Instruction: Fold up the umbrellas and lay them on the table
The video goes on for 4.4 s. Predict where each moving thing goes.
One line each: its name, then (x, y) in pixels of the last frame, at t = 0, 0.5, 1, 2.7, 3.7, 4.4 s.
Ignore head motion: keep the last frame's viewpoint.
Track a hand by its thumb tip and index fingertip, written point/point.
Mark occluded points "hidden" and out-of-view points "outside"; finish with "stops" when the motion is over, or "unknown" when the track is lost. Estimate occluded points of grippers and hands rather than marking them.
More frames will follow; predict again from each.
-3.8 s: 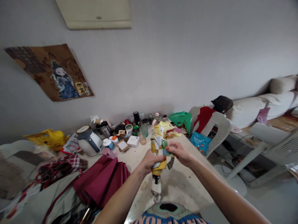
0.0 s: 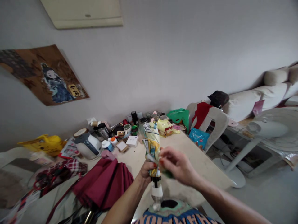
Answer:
yellow patterned folding umbrella: (153, 154) (157, 158) (158, 157) (163, 145) (152, 146) (154, 147)
left hand: (156, 164)/(162, 158) (153, 163)/(166, 160) (157, 168)/(167, 160) (161, 160)/(154, 142) (149, 154)/(144, 137) (150, 157)/(142, 142)
right hand: (161, 158)/(160, 160) (160, 153)/(162, 153) (166, 145)/(163, 146) (163, 137)/(169, 131) (162, 160)/(158, 155) (165, 158)/(156, 158)

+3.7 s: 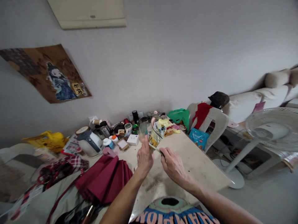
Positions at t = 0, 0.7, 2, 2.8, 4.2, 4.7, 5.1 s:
yellow patterned folding umbrella: (153, 143) (154, 145) (149, 150) (156, 161) (188, 147) (182, 147) (180, 146)
left hand: (150, 151)/(145, 134) (150, 155)/(143, 140) (155, 157)/(152, 149) (155, 166)/(161, 164) (150, 171)/(147, 173) (131, 177)/(129, 176) outside/(82, 221)
right hand: (163, 157)/(158, 151) (165, 154)/(157, 154) (164, 156)/(161, 152) (163, 157)/(166, 160) (183, 144)/(187, 145) (180, 144)/(184, 144) (177, 150)/(180, 148)

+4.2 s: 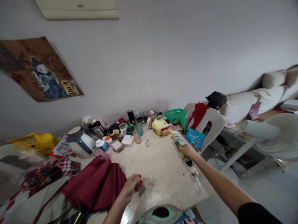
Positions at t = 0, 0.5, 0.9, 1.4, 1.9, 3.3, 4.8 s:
yellow patterned folding umbrella: (183, 149) (176, 148) (174, 150) stops
maroon folding umbrella: (96, 185) (96, 185) (96, 185) (94, 185) (138, 177) (137, 163) (131, 172)
left hand: (143, 177)/(140, 178) (122, 182)/(121, 182) outside (76, 191)/(77, 188) (140, 162)/(140, 156) (79, 172)/(80, 172) (51, 204)/(63, 193)
right hand: (178, 146)/(182, 147) (176, 145)/(180, 145) (172, 152)/(176, 150) (165, 158)/(167, 156) (147, 168)/(144, 151) (179, 141)/(180, 142) (176, 141)/(176, 141)

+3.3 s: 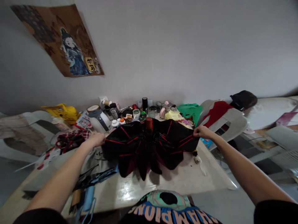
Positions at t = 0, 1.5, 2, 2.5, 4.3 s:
maroon folding umbrella: (150, 146) (144, 153) (141, 153) (143, 157) (174, 152)
left hand: (101, 143)/(102, 144) (80, 162)/(88, 157) (144, 157)/(143, 146) (130, 155)/(133, 151) (113, 150)/(111, 154)

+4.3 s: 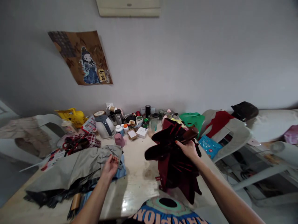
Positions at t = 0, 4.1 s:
maroon folding umbrella: (176, 158) (174, 134)
left hand: (117, 153)/(115, 157) (159, 155)/(160, 156)
right hand: (177, 140)/(179, 144) (176, 151)/(174, 147)

